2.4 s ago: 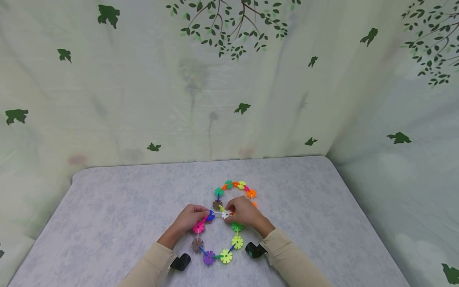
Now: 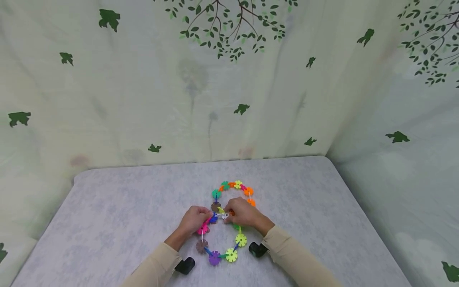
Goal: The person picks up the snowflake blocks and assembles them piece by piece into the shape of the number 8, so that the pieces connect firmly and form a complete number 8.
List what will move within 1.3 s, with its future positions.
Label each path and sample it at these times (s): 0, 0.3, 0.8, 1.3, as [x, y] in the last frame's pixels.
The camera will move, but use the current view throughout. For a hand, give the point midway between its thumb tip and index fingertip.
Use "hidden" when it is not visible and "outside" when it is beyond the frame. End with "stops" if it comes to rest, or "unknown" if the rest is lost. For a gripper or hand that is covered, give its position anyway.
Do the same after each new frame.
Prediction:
multicolored snowflake block figure-eight assembly: [226, 217] [221, 217] [212, 213] [212, 211]
left hand: [206, 214] [202, 218] [194, 217] [191, 214]
right hand: [217, 217] [212, 216] [204, 213] [202, 210]

